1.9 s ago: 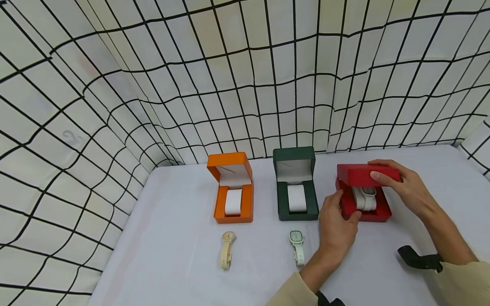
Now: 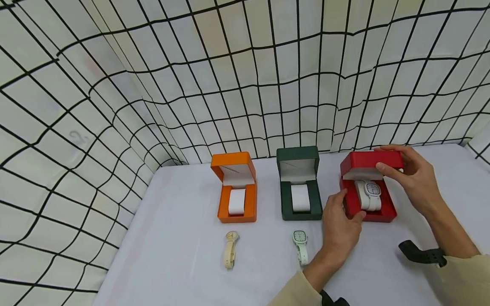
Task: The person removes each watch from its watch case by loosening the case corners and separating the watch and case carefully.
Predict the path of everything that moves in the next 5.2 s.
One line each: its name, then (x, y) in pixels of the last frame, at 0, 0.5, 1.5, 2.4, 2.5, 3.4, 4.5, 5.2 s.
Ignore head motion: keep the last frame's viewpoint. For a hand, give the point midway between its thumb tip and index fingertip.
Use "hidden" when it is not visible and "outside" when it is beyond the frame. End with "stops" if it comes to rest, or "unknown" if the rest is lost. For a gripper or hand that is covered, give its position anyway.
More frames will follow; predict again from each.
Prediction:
right hand: (370, 157) (372, 151) (379, 173) (357, 188) (356, 189) (357, 196) (360, 192) (360, 191)

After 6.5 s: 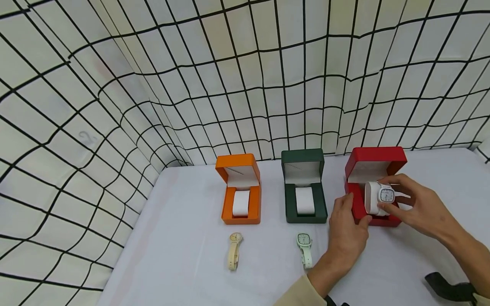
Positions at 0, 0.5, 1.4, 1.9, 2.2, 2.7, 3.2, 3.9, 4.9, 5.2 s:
white square-faced watch: (386, 198) (388, 195) (384, 202) (384, 203) (382, 204) (381, 206) (377, 206) (380, 209) stops
white watch cushion: (375, 198) (376, 196) (374, 202) (373, 203) (371, 204) (370, 205) (367, 206) (367, 208) (365, 209) (363, 210)
left hand: (352, 203) (352, 203) (347, 199) (354, 191) (358, 192) (359, 195) (356, 196) (357, 199) stops
right hand: (368, 194) (369, 192) (366, 197) (364, 199) (363, 199) (362, 202) (359, 205) stops

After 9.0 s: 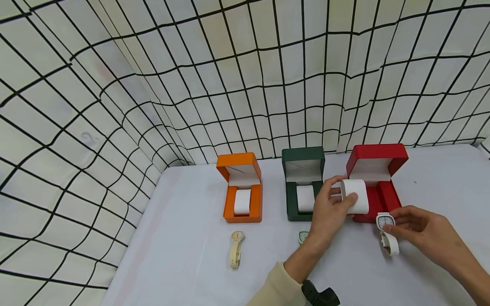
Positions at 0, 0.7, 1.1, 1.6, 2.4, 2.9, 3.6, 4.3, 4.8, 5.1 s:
white square-faced watch: (387, 231) (386, 241) (385, 242) (384, 246) (388, 248) stops
white watch cushion: (354, 196) (356, 197) (356, 197) (356, 198) (359, 199) (366, 201) (375, 200) (380, 197) stops
left hand: (340, 186) (342, 186) (342, 187) (343, 187) (345, 188) (351, 191) (357, 195) (362, 198) stops
right hand: (375, 220) (373, 228) (373, 230) (374, 234) (379, 229) (381, 211) (372, 209) (380, 204) stops

